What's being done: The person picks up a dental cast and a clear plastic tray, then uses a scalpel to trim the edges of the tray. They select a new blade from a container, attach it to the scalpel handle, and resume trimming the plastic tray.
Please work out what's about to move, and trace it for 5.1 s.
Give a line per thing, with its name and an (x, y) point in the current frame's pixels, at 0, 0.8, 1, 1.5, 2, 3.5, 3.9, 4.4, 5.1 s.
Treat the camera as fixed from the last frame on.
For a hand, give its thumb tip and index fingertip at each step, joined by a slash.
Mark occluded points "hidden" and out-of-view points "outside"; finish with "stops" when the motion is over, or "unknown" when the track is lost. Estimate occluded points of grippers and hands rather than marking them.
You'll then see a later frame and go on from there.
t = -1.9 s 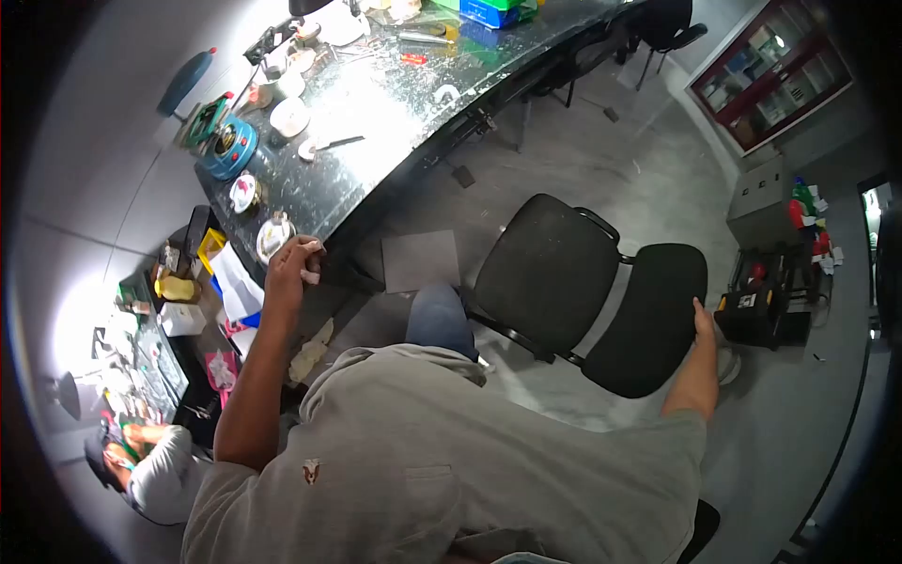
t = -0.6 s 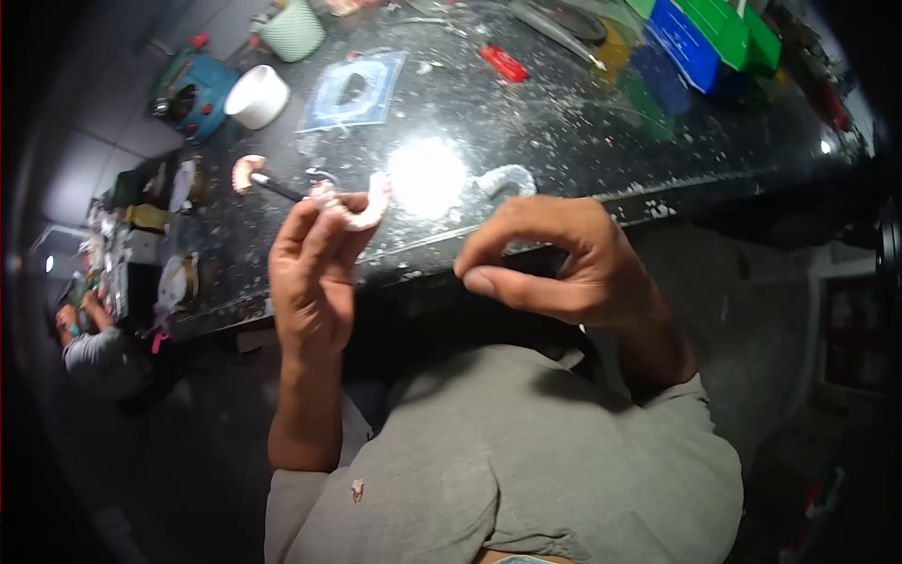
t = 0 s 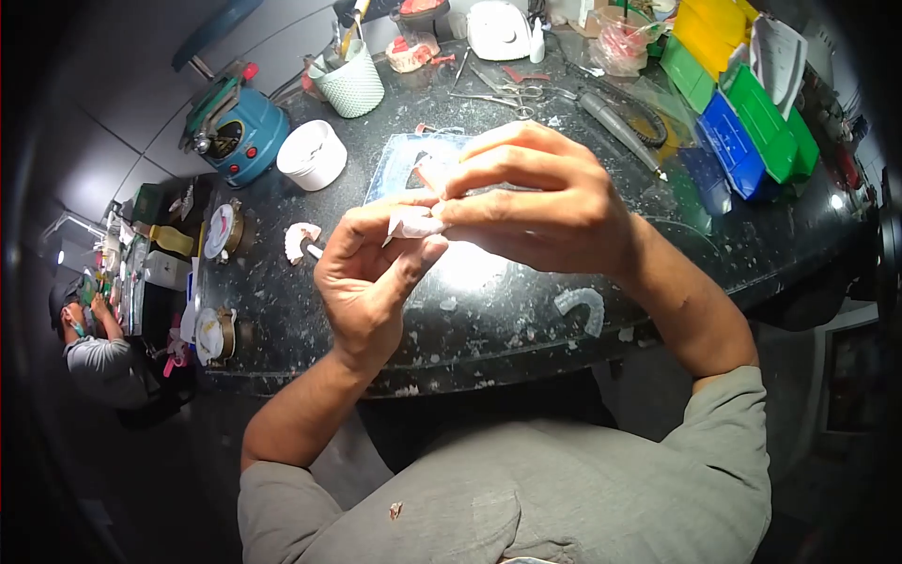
white dental cast: (421, 209) (447, 228) (440, 229) (437, 225) (443, 215) hidden hidden hidden (440, 237)
clear plastic dental tray: (421, 216) (444, 219) (444, 220) (441, 216) (442, 206) (399, 191) (418, 114) (441, 93) (384, 161)
metal scalpel handle: hidden hidden hidden hidden hidden (406, 27) (235, 497) (242, 492) (453, 119)
left hand: (434, 249)/(409, 214) (442, 259)/(418, 213) (435, 255)/(416, 206) (419, 230)/(406, 193) (433, 235)/(418, 194) (402, 207)/(393, 186) (419, 146)/(417, 132) (447, 118)/(441, 104) (369, 173)/(367, 152)
right hand: (455, 229)/(454, 211) (469, 239)/(466, 218) (466, 234)/(474, 218) (466, 232)/(476, 217) (466, 228)/(466, 209) (397, 14)/(400, 21) (240, 494)/(209, 484) (251, 498)/(245, 480) (407, 179)/(421, 153)

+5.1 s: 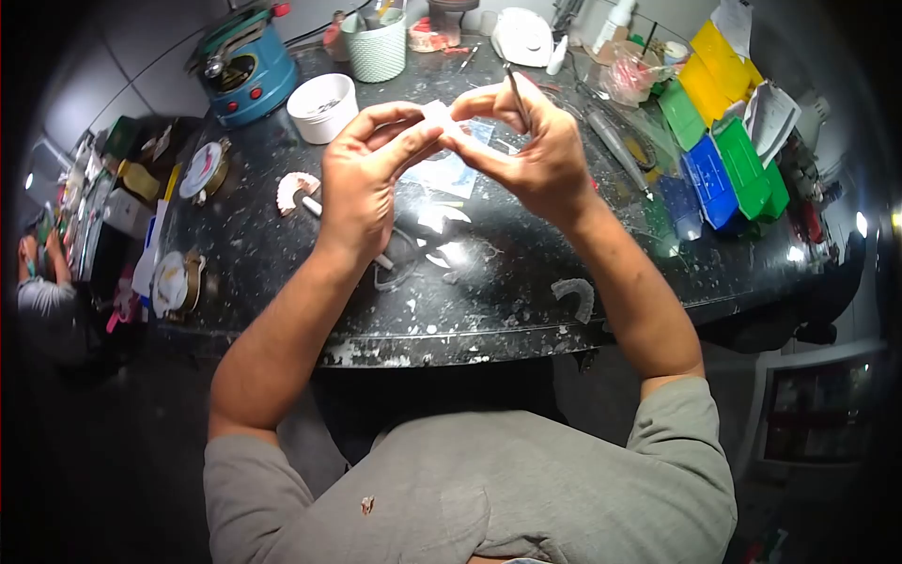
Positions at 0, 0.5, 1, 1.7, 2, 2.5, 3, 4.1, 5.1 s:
clear plastic dental tray: (438, 118) (452, 136) (470, 140) (471, 165) (461, 163) (445, 156) (443, 148) (453, 141) (447, 138)
metal scalpel handle: (517, 99) (499, 132) (572, 119) (515, 123) (510, 125) (491, 103) (512, 106) (537, 173) (528, 200)
small scalpel blade: hidden hidden (593, 68) (486, 66) (481, 81) (459, 71) (572, 70) (468, 141) (460, 162)
left hand: (422, 126)/(419, 107) (435, 148)/(432, 127) (465, 172)/(454, 119) (450, 165)/(468, 151) (433, 161)/(456, 155) (421, 142)/(429, 127) (427, 155)/(428, 131) (435, 173)/(428, 152) (420, 163)/(433, 141)
right hand: (456, 141)/(480, 120) (469, 150)/(493, 128) (481, 150)/(516, 147) (461, 177)/(494, 137) (462, 176)/(480, 134) (506, 130)/(485, 110) (540, 115)/(541, 78) (484, 183)/(505, 140) (470, 180)/(482, 163)

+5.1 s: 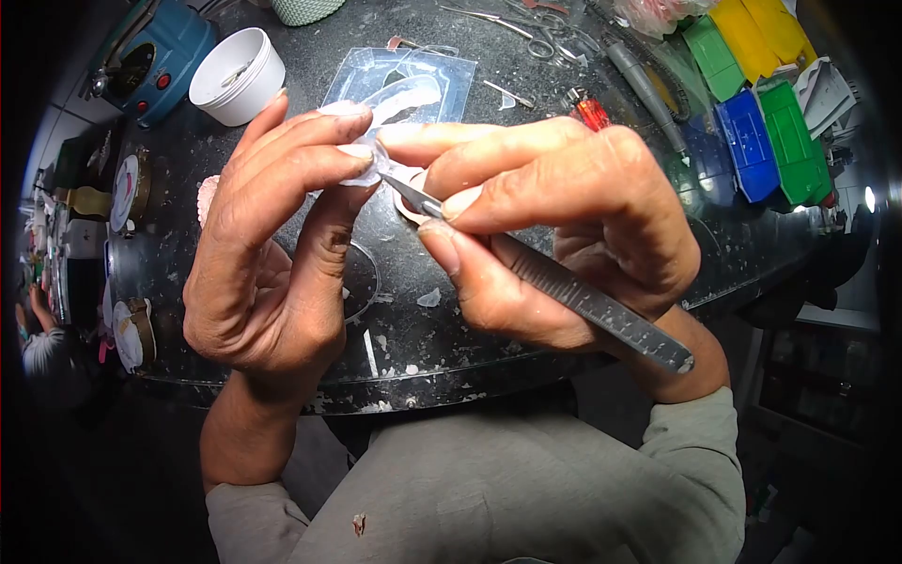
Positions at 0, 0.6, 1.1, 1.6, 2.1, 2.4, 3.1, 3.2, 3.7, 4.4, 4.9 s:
clear plastic dental tray: (381, 124) (386, 128) (391, 133) (397, 131) (403, 142) (407, 158) (423, 221) (423, 228) (431, 245) (429, 258) (429, 262)
metal scalpel handle: (557, 282) (564, 282) (556, 286) (560, 282) (650, 264) (569, 225) (604, 228) (601, 228) stops
small scalpel blade: (406, 193) (406, 194) (405, 200) (408, 188) (594, 32) (563, 48) (587, 42) (581, 43) (577, 47) (587, 44) (595, 47)
left hand: (337, 183)/(348, 143) (337, 191)/(356, 154) (348, 207)/(353, 166) (361, 212)/(363, 172) (358, 203)/(360, 160) (371, 216)/(369, 153) (379, 236)/(398, 158) (373, 228)/(388, 153) (384, 230)/(402, 159) (380, 239)/(397, 169) (389, 240)/(407, 170)
right hand: (431, 225)/(454, 199) (431, 223)/(451, 210) (427, 243)/(446, 207) (433, 226)/(454, 195) (465, 238)/(507, 115) (428, 196)/(402, 155) (436, 220)/(453, 172) (437, 218)/(445, 163) (440, 210)/(441, 172) (434, 232)/(430, 190) (435, 226)/(425, 188)

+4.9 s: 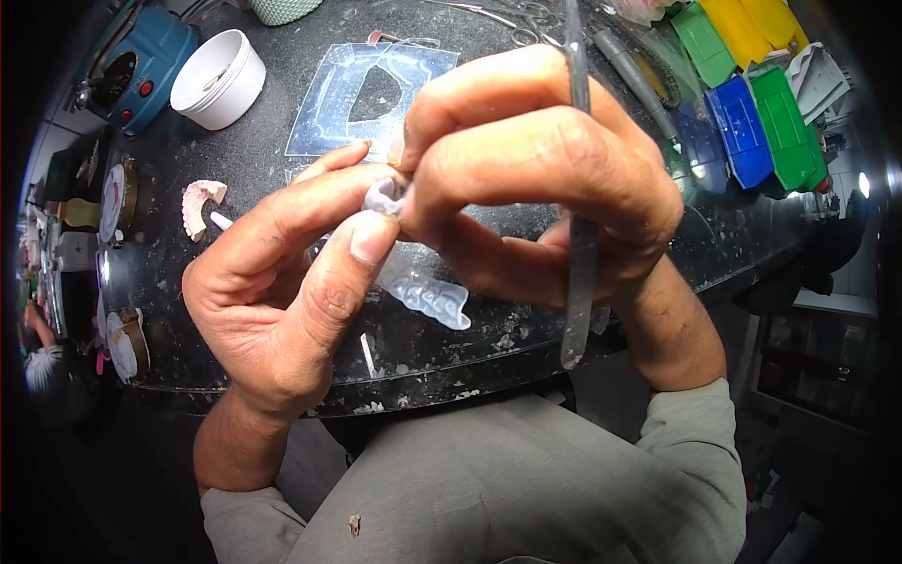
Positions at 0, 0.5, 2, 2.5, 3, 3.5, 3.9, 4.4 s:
clear plastic dental tray: (404, 261) (396, 284) (384, 267) (398, 256) (398, 264) (399, 269) (402, 262) (385, 186)
metal scalpel handle: (582, 219) (576, 219) (593, 227) (592, 227) (585, 228) (588, 230) (588, 228) (598, 227)
small scalpel blade: (574, 24) (552, 24) (603, 26) (594, 28) (562, 32) (572, 31) (562, 36) (612, 27)
left hand: (363, 240)/(380, 166) (377, 257)/(397, 181) (360, 237)/(367, 149) (353, 230)/(361, 151) (359, 241)/(375, 161) (361, 247)/(370, 163) (372, 243)/(381, 167) (364, 249)/(337, 163)
right hand: (410, 223)/(393, 184) (425, 226)/(421, 183) (404, 218)/(422, 178) (403, 229)/(407, 184) (417, 231)/(415, 183) (404, 239)/(416, 193) (431, 238)/(420, 184) (409, 229)/(422, 175)

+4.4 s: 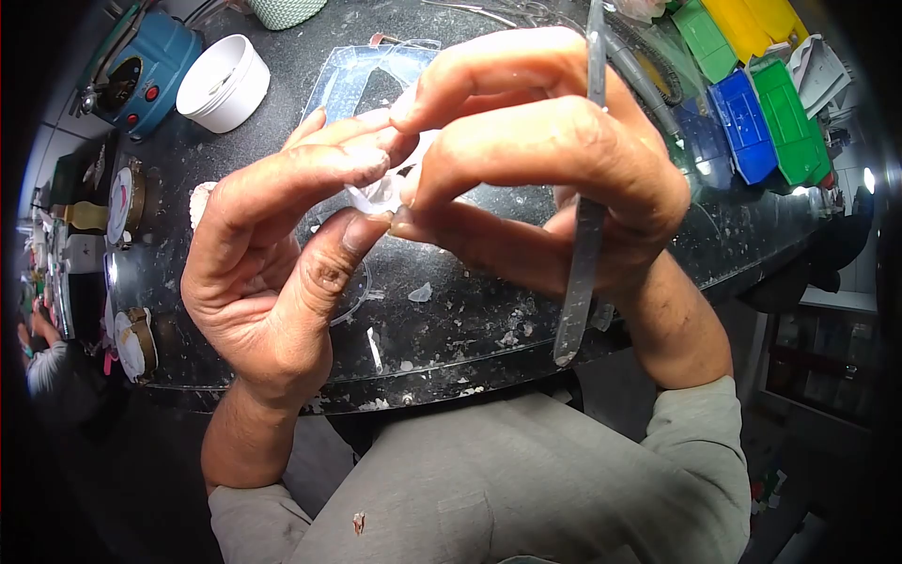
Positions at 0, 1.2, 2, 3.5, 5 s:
clear plastic dental tray: (383, 183) hidden hidden (328, 278) (328, 278)
metal scalpel handle: (589, 219) (451, 346) (212, 428) (232, 384) (186, 391)
small scalpel blade: (596, 21) (175, 401) (155, 372) (165, 272) (288, 395)
round white container of metal bits: (223, 83) (223, 83) (223, 83) (223, 83) (246, 369)
left hand: (364, 244)/(336, 161) (217, 437)/(254, 271) (181, 413)/(196, 381) (230, 393)/(236, 370) (303, 434)/(192, 384)
right hand: (406, 224)/(414, 171) (343, 413)/(323, 284) (175, 416)/(169, 387) (155, 268)/(171, 248) (303, 405)/(314, 414)

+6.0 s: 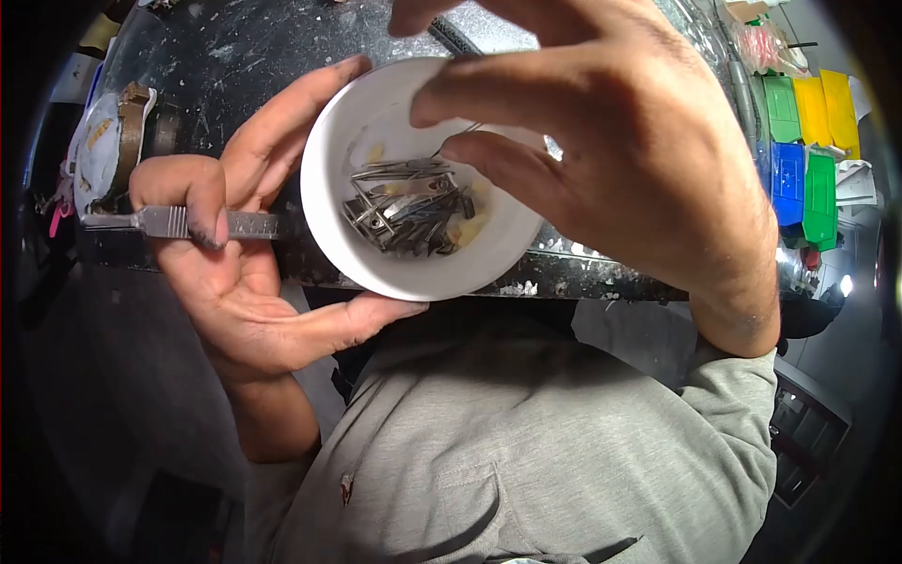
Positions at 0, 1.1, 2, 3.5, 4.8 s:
metal scalpel handle: (190, 223) (199, 212) (203, 205) (211, 194) hidden
round white container of metal bits: (426, 180) (424, 192) (427, 188) (420, 201) (469, 199)
left hand: (424, 300)/(252, 183) (400, 323)/(244, 185) (404, 317)/(244, 179) (404, 353)/(253, 189) unknown
right hand: (445, 184)/(420, 151) (426, 190)/(390, 142) (477, 135)/(442, 78) (318, 253)/(320, 223) (526, 15)/(476, 25)

